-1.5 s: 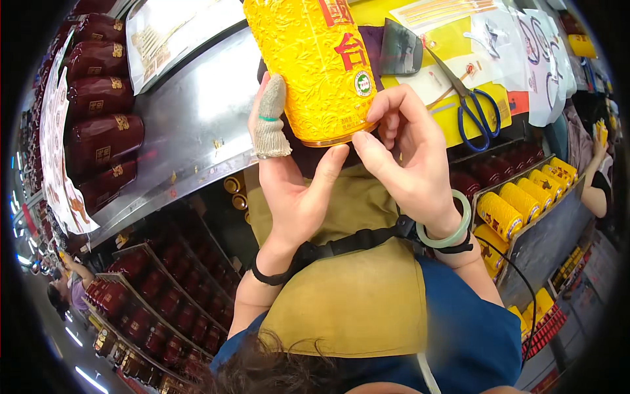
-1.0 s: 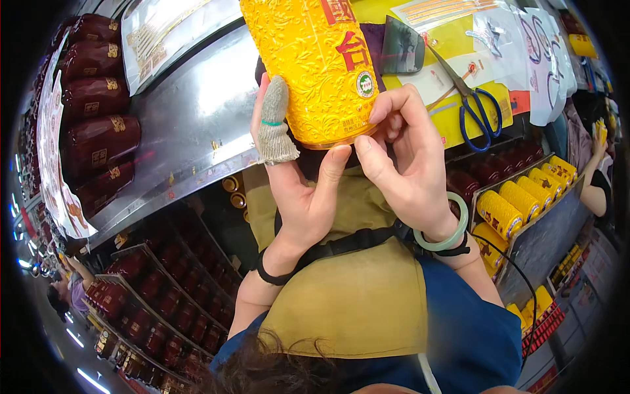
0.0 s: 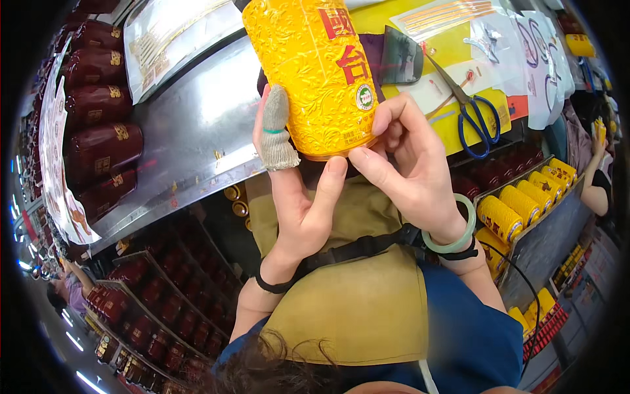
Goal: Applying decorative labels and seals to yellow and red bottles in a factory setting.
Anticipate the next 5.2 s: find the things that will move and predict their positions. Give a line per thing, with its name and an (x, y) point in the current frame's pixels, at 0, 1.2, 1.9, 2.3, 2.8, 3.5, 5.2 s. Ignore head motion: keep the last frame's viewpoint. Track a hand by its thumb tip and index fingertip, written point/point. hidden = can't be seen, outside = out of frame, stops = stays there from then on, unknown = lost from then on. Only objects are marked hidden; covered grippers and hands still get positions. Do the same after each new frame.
left hand: (338, 160)/(276, 99) (87, 95)/(78, 54) (197, 105)/(177, 76) (191, 106)/(168, 78) (184, 134)/(159, 106) unknown
right hand: (353, 156)/(371, 132) (575, 122)/(575, 112) (429, 1)/(408, 9) outside/(414, 1) outside outside/(241, 4) outside

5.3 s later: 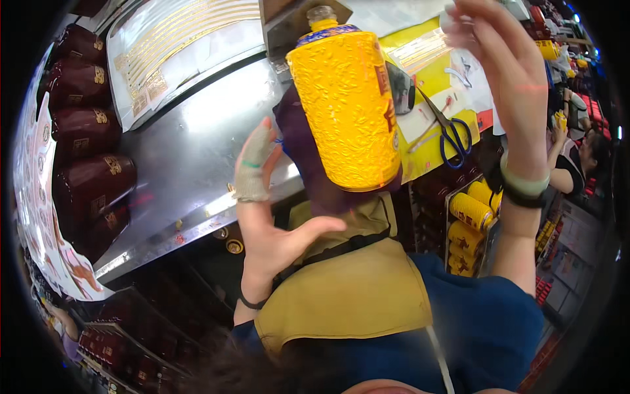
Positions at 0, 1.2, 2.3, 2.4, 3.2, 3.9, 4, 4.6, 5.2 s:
left hand: (347, 224)/(267, 131) (366, 193)/(313, 120) (356, 202)/(306, 124) (356, 199)/(306, 127) (365, 187)/(308, 122) stops
right hand: (481, 22)/(455, 2) (395, 195)/(381, 178) (385, 197)/(368, 178) (381, 197)/(366, 179) (371, 188)/(388, 149) (368, 187)/(386, 148) (368, 189)/(385, 149) (376, 186)/(385, 148) (372, 187)/(384, 153)

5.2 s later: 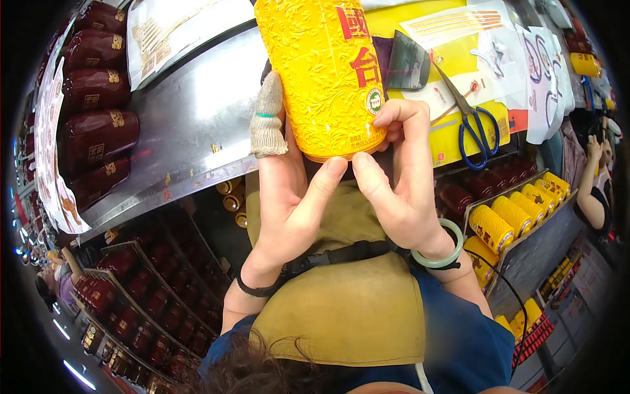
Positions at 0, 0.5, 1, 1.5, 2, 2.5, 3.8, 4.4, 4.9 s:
left hand: (342, 161)/(279, 79) (346, 160)/(280, 77) (247, 157)/(229, 112) (335, 160)/(268, 89) unknown

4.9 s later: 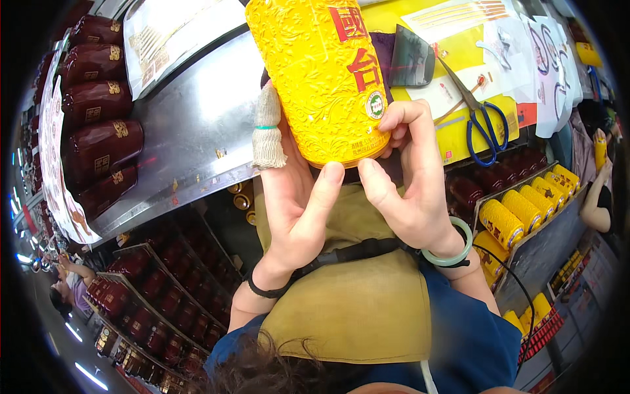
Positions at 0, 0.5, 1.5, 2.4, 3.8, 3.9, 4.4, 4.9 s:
yellow embossed bottle: (321, 77) (321, 77) (323, 79) (325, 75) (324, 67) stops
thin gold decal strip: (351, 161) (352, 161) (353, 160) (358, 152) (349, 150) stops

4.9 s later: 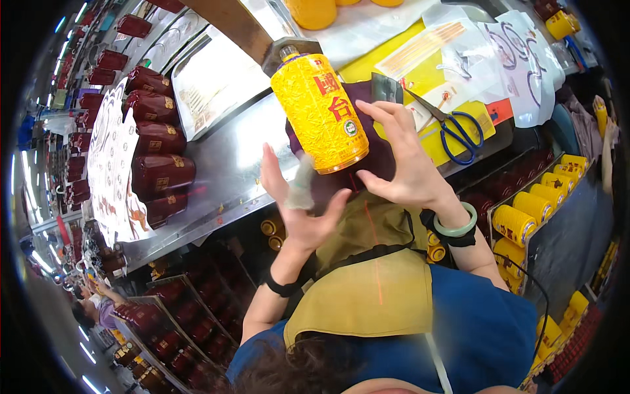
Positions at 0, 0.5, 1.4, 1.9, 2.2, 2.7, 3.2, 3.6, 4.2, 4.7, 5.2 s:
yellow embossed bottle: (319, 110) (318, 113) (303, 122) (278, 165) (278, 175) (282, 173) (305, 141) (312, 124) (400, 105) (399, 124) (383, 140)
left hand: (339, 186)/(307, 152) (268, 113)/(297, 104) (269, 110)/(327, 91) (225, 193)/(300, 107) (224, 201)/(300, 111) (222, 198)/(293, 105) (262, 152)/(302, 106) (305, 120)/(305, 107) (223, 134)/(300, 106) (272, 139)/(309, 109) (374, 177)/(339, 107)
right hand: (367, 168)/(364, 109) (348, 160)/(337, 101) (337, 178)/(349, 100) (321, 223)/(315, 153) (323, 239)/(320, 158) (317, 243)/(319, 124) (343, 208)/(360, 96) (344, 162)/(345, 85) (425, 75)/(336, 80) (449, 87)/(350, 92) (407, 136)/(388, 86)

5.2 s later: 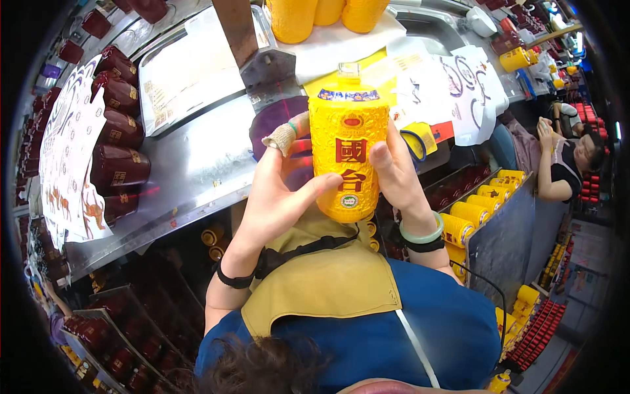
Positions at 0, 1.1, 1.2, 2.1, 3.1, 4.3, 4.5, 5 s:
yellow embossed bottle: (348, 150) (507, 213) (519, 221) (512, 268) stops
yellow embossed bottle: (364, 13) (364, 13) (364, 13) (364, 13) (382, 25) (312, 123) (365, 162) (315, 160)
left hand: (340, 181)/(311, 119) (387, 199)/(403, 130) (383, 195)/(399, 129) (353, 165)/(359, 136) (298, 152)/(275, 112) (365, 179)/(353, 130) (443, 258)/(438, 202) (315, 175)/(301, 128)
right hand: (377, 146)/(355, 105) (481, 221)/(517, 209) (496, 224)/(525, 218) (535, 252)/(542, 263) (398, 10)/outside (476, 227)/(493, 216) (483, 263)/(501, 255) (431, 231)/(444, 211)

